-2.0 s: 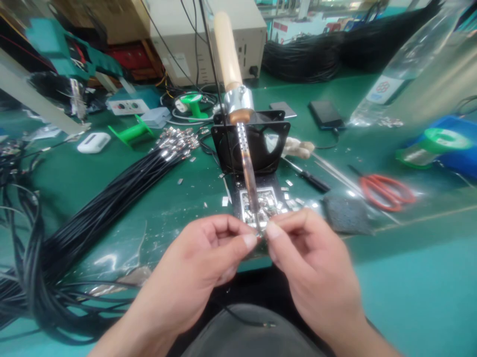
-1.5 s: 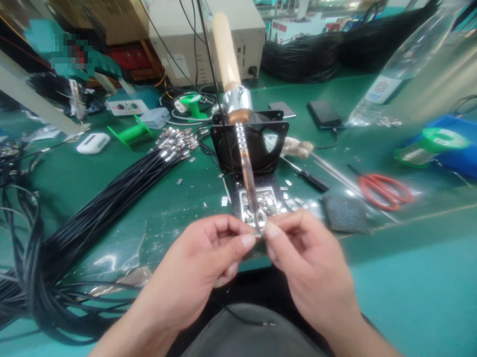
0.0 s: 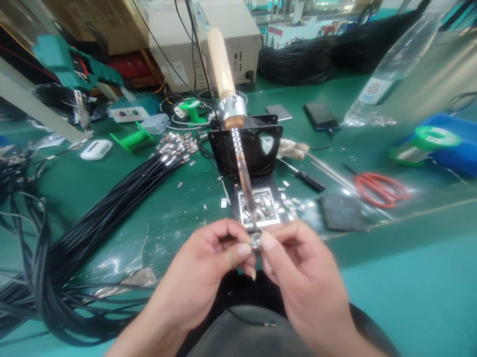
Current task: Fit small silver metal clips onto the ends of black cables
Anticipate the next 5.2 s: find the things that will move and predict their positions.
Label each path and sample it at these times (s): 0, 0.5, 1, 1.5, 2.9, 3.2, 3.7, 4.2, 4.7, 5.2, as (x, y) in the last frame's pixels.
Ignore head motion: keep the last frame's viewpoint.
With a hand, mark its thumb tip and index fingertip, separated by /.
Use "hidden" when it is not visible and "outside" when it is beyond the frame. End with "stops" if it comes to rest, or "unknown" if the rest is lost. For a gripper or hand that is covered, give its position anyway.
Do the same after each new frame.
thin black cable: (230, 308) (235, 312) (233, 321) (233, 318) (234, 315) (234, 315) (236, 314) (238, 315) stops
small silver metal clip: (257, 241) (261, 254) (258, 260) (258, 243) (258, 236) stops
left hand: (264, 243)/(249, 249) (261, 249)/(252, 261) (259, 255)/(253, 270) (253, 242)/(253, 252) (246, 235)/(250, 240) (243, 234)/(250, 240) (243, 232)/(250, 238) (242, 234)/(251, 241) (241, 232)/(250, 239) (242, 229)/(250, 235)
right hand: (260, 232)/(268, 251) (271, 248)/(276, 266) (265, 249)/(272, 268) (264, 233)/(270, 247) (266, 228)/(268, 239) (265, 227)/(268, 238) (266, 227)/(269, 237) (267, 228)/(270, 238) (267, 225)/(268, 235) (266, 222)/(269, 233)

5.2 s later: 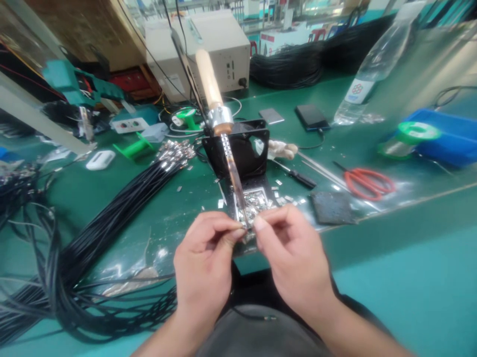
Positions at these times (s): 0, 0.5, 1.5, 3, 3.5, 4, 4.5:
thin black cable: (233, 305) (230, 308) (238, 290) (253, 313) (253, 311) (257, 313) (253, 278)
small silver metal clip: (250, 229) (269, 212) hidden hidden hidden hidden hidden
left hand: (237, 227)/(243, 231) (234, 233)/(240, 239) (244, 274)/(247, 276) (254, 302)/(258, 320) (254, 297)/(257, 315) (259, 305)/(260, 321) (256, 276)/(258, 291)
right hand: (257, 219)/(260, 229) (271, 208)/(274, 219) (260, 279)/(254, 272) (278, 304)/(287, 314) (263, 311)/(267, 318) (271, 310)/(274, 323) (281, 269)/(278, 274)

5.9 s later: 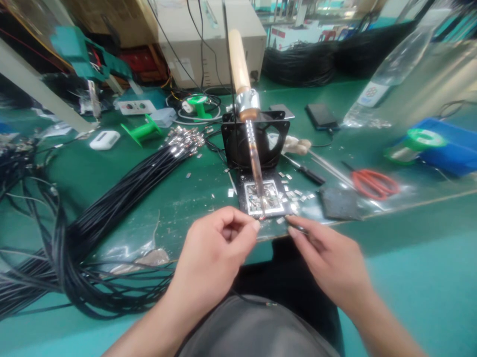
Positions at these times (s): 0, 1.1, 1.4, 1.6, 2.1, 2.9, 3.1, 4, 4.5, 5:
thin black cable: (255, 221) (263, 263) (264, 265) (264, 266) (258, 266) (251, 266) (251, 268) (254, 270) stops
left hand: (258, 222)/(256, 237) (261, 263)/(263, 275) (261, 265)/(264, 276) (261, 267)/(264, 278) (254, 273)/(272, 256) (248, 273)/(261, 257) (248, 274)/(262, 263) (249, 275)/(262, 272) (250, 275)/(262, 276) (249, 274)/(267, 267)
right hand: (295, 230)/(286, 220) (273, 269)/(270, 266) (269, 267)/(268, 272) (269, 266)/(268, 271) (263, 262)/(263, 275) (259, 260)/(260, 274) (260, 263)/(259, 277) (264, 260)/(263, 277) (264, 260)/(265, 277) (262, 262)/(267, 279)

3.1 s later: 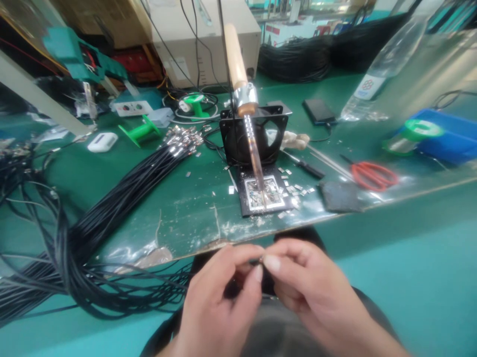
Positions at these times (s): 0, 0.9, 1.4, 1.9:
left hand: (252, 268)/(265, 256) (253, 269)/(265, 265) (253, 268)/(266, 269) (252, 268)/(271, 260)

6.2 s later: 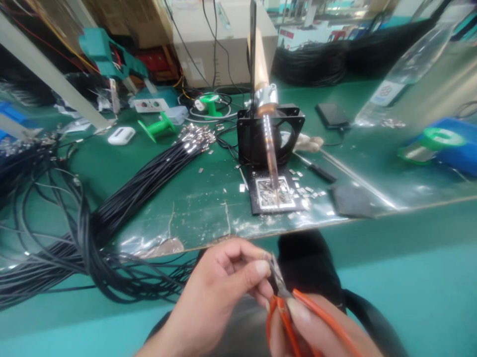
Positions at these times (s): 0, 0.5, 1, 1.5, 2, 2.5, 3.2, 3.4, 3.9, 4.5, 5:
orange-handled scissors: hidden hidden (289, 301) (286, 290) (284, 286) (285, 284) (284, 283) (283, 282) (280, 281) (282, 285) (302, 293)
thin black cable: (266, 262) (265, 259) (264, 255) (260, 246) (257, 243) (257, 243) (257, 244) (257, 244) (257, 244) (257, 258) (257, 268)
left hand: (273, 261)/(271, 266) (272, 257)/(271, 265) (269, 254)/(270, 259) (264, 248)/(266, 253) (259, 246)/(262, 255) (257, 246)/(262, 253) (258, 246)/(264, 254) (257, 246)/(264, 256) (256, 248)/(263, 256) (258, 257)/(264, 266) (259, 270)/(265, 279)

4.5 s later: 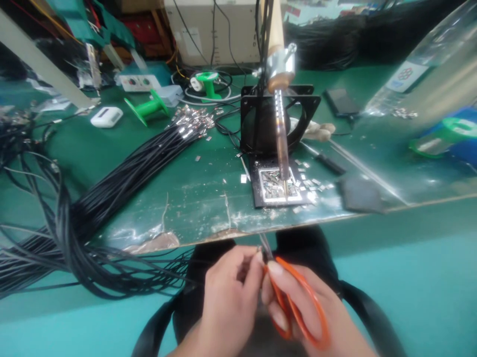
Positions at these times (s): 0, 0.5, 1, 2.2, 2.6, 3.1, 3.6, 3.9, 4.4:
orange-handled scissors: (287, 283) (309, 292) (309, 297) (306, 306) (313, 283) (305, 281) stops
thin black cable: (259, 252) (259, 264) (266, 267) (268, 265) (276, 271) (277, 278) (277, 281) stops
left hand: (259, 251)/(265, 260) (262, 266)/(267, 275) (269, 269)/(275, 276) (271, 269)/(277, 277) (278, 271)/(283, 290) (277, 272)/(279, 294) (278, 274)/(279, 296) (277, 277)/(276, 299) (278, 278)/(278, 301)
right hand: (268, 260)/(268, 292) (274, 295)/(280, 306) (272, 281)/(266, 274) (285, 284)/(272, 274) (306, 272)/(299, 271) (306, 269)/(294, 270) (303, 267)/(295, 270) (302, 267)/(294, 272) (298, 268)/(294, 273)

